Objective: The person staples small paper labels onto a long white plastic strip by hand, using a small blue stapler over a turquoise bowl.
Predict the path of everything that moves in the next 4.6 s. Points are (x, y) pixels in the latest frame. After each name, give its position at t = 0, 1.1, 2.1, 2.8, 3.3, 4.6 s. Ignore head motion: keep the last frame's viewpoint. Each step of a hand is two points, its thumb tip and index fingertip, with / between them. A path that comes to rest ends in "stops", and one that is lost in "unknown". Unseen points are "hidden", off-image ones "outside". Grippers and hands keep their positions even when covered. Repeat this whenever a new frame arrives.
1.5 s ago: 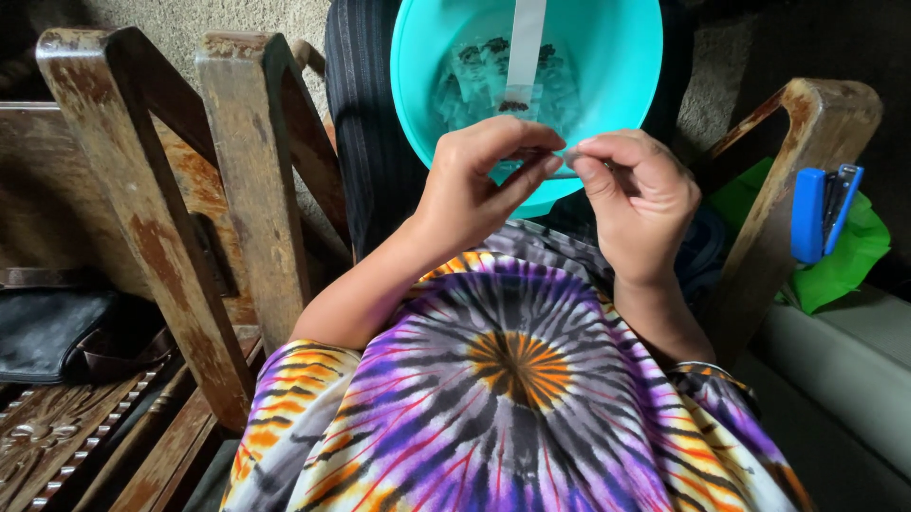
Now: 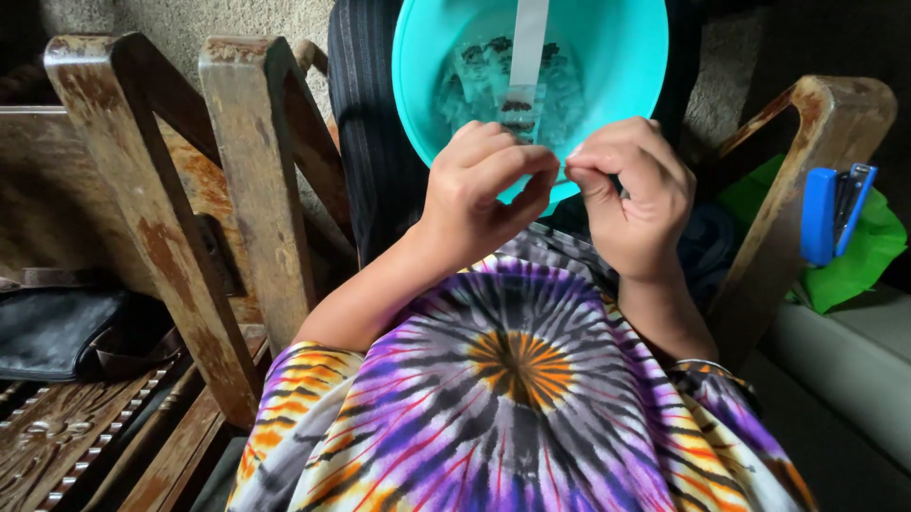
left hand: (552, 166)/(551, 168) (549, 158)/(567, 152) (553, 160)/(565, 148) (562, 166)/(561, 157) (570, 164)/(572, 173) (556, 153)/(562, 162)
right hand: (578, 161)/(574, 162) (603, 155)/(604, 156) (579, 158)/(587, 147) (580, 165)/(584, 158) (582, 162)/(577, 164) (572, 152)/(579, 162)

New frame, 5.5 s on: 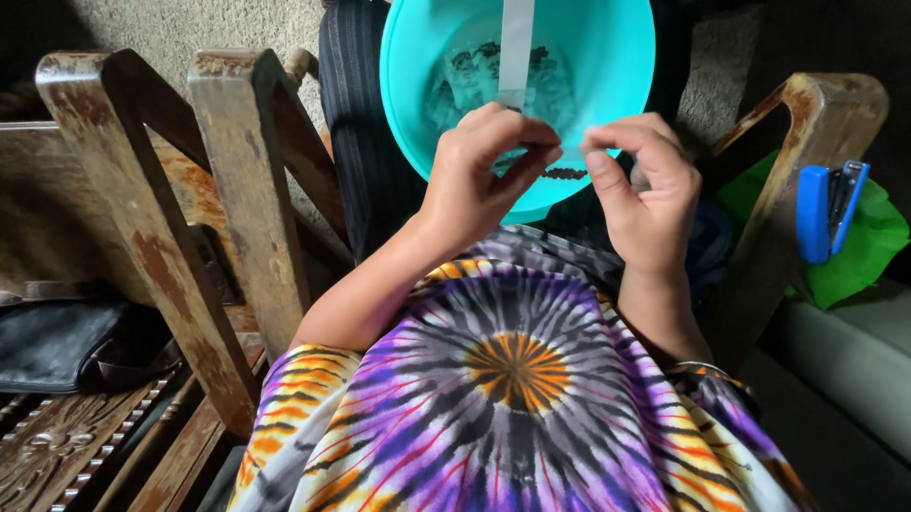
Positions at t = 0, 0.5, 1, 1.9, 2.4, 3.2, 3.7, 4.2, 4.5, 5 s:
long white strip with attached packets: (515, 48) (515, 48) (530, 43) (589, 78) (602, 35) outside outside (605, 2) (599, 8) (604, 36)
small clear packet of dark grains: (567, 165) (591, 133) (602, 136) (570, 157) (565, 159) (554, 164) (563, 170) (557, 176) (562, 171) (565, 175)
left hand: (559, 149)/(551, 150) (516, 75)/(531, 69) (529, 73)/(531, 64) (529, 195)/(581, 129) (532, 198)/(587, 136) (521, 198)/(575, 142) (531, 200)/(585, 149) (541, 200)/(579, 145) (535, 196)/(575, 129) (528, 198)/(578, 128)
right hand: (594, 147)/(590, 139) (621, 124)/(624, 127) (633, 127)/(634, 129) (595, 142)/(606, 121) (585, 150)/(619, 103) (579, 145)/(594, 125) (580, 158)/(594, 147) (568, 160)/(582, 157) (578, 160)/(586, 155) (578, 162)/(593, 158)

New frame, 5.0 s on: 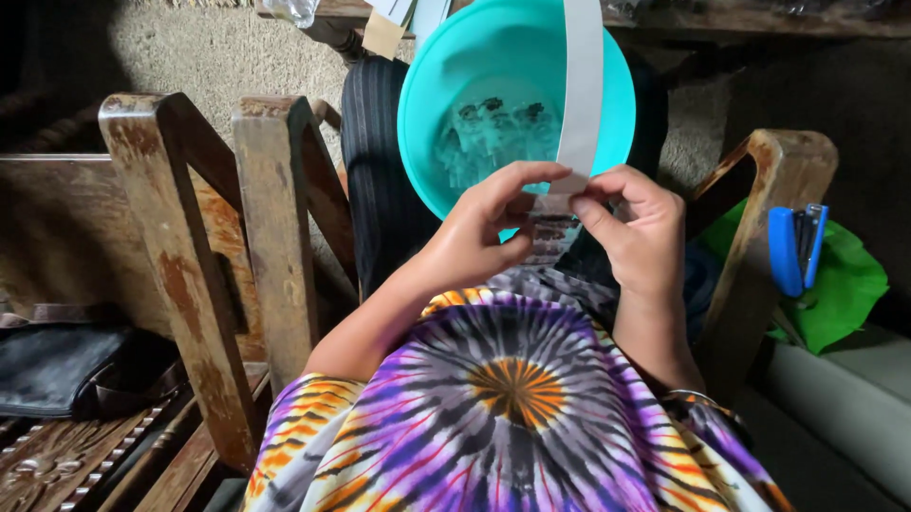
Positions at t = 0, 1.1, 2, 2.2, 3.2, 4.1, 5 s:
long white strip with attached packets: (584, 92) (577, 99) (573, 96) (573, 97) (561, 101) stops
small clear packet of dark grains: (557, 208) (549, 210) (545, 204) stops
left hand: (524, 228)/(566, 167) (522, 225)/(557, 167) (524, 220)/(556, 165) (523, 216)/(555, 163) (531, 183)/(530, 181) (537, 181)/(533, 178) (528, 186)/(522, 190)
right hand: (567, 198)/(581, 195) (557, 201)/(573, 197) (556, 196)/(570, 194) (555, 195)/(567, 196) (546, 186)/(561, 192) (548, 185)/(562, 191) (734, 204)/(775, 174)

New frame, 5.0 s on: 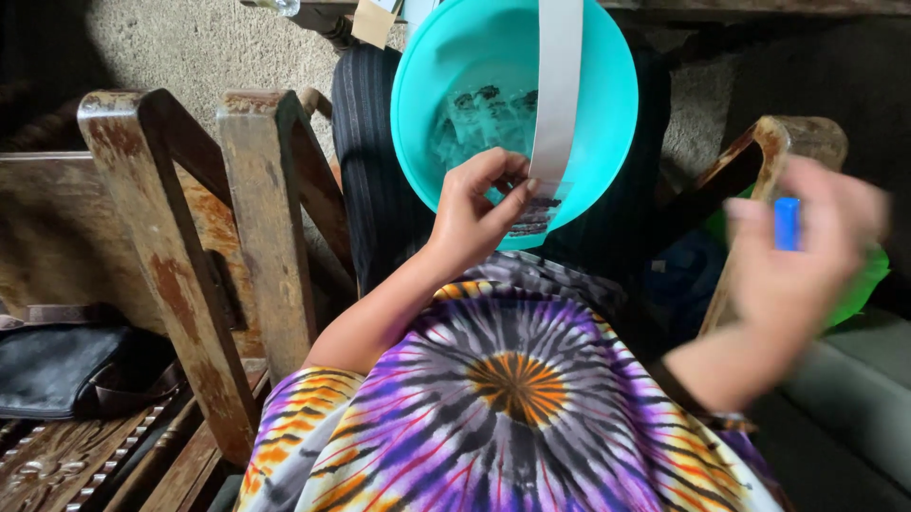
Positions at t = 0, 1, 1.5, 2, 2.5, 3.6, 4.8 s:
long white strip with attached packets: (558, 92) (557, 96) (581, 98) (588, 94) (602, 84) (492, 36) (737, 91)
small blue stapler: (791, 225) (687, 198) (588, 222) (579, 226) (579, 223) (810, 195) (794, 219)
small clear packet of dark grains: (544, 196) (545, 200) (545, 207) (540, 209) (529, 209) (490, 153) (697, 154)
left hand: (530, 181)/(524, 185) (527, 189)/(525, 188) (534, 198)/(530, 198) (532, 205)/(527, 203) (557, 275)/(550, 194) (473, 140)/(486, 131) (535, 114)/(549, 113)
right hand: (742, 198)/(786, 168) (667, 205)/(694, 163) (545, 246)/(590, 190) (534, 245)/(585, 203) (533, 246)/(587, 210) (779, 182)/(836, 182) (681, 173)/(709, 143)

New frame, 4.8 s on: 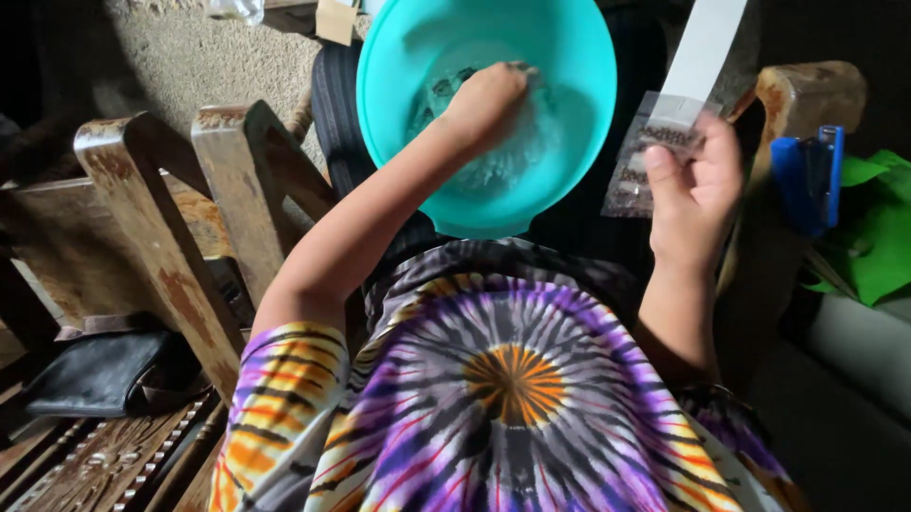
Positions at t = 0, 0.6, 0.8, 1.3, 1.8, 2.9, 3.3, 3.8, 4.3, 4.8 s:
long white strip with attached packets: (703, 50) (688, 61) (687, 63) (659, 44) (460, 55) (449, 76) stops
small clear packet of dark grains: (672, 124) (664, 133) (661, 138) (609, 133) (472, 123) hidden hidden hidden (414, 184) (414, 184)
small clear packet of dark grains: hidden hidden (531, 104) (447, 57) (409, 118) (464, 168) (480, 195) (474, 207) stops
left hand: (515, 95)/(530, 92) (523, 122)/(515, 110) (510, 111)/(508, 110) (436, 72)/(431, 74) (392, 115)/(392, 110) (445, 162)/(442, 139) (480, 200)/(460, 154) (488, 221)/(458, 166) (476, 224)/(442, 169) (476, 222)/(451, 169)
right hand: (655, 147)/(686, 110) (645, 158)/(673, 121) (642, 162)/(669, 125) (608, 150)/(631, 125) (480, 148)/(505, 96) (484, 169)/(480, 158) (504, 194)/(503, 190) (497, 216)/(503, 219) (493, 215)/(501, 218) (488, 215)/(497, 222)

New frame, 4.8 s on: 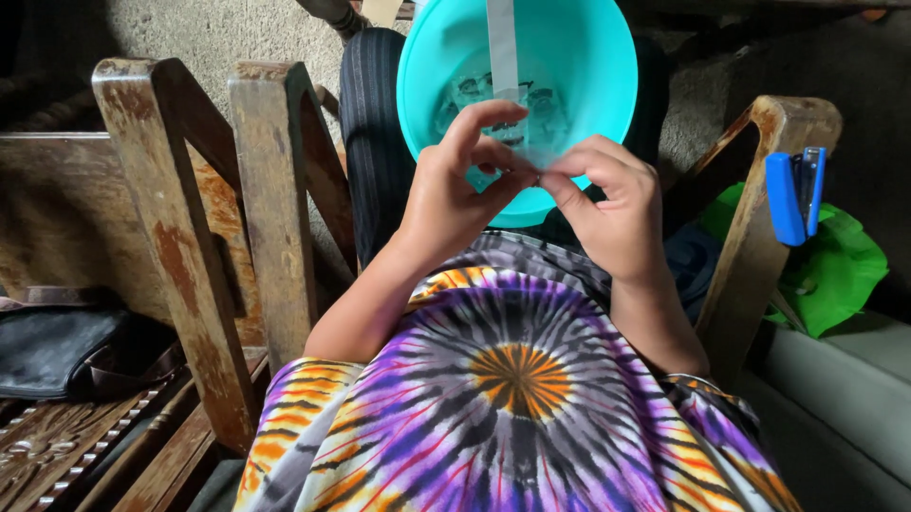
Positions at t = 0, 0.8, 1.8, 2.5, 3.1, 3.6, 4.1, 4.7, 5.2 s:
small clear packet of dark grains: (538, 161) (529, 174) (564, 197) (552, 192) (552, 206) (559, 199) (557, 199) (558, 203) (563, 185)
left hand: (530, 175)/(522, 113) (535, 176)/(505, 164) (552, 181)/(563, 177) (532, 179)/(547, 170) (541, 182)/(548, 169) (554, 194)/(548, 163) (543, 188)/(551, 182) (540, 204)/(548, 204) (529, 183)/(539, 181)
right hand: (541, 170)/(547, 178) (543, 175)/(545, 187) (593, 184)/(614, 195) (567, 185)/(583, 177) (581, 187)/(590, 179) (579, 182)/(589, 177) (572, 185)/(578, 172) (566, 198)/(566, 192) (621, 173)/(609, 162)

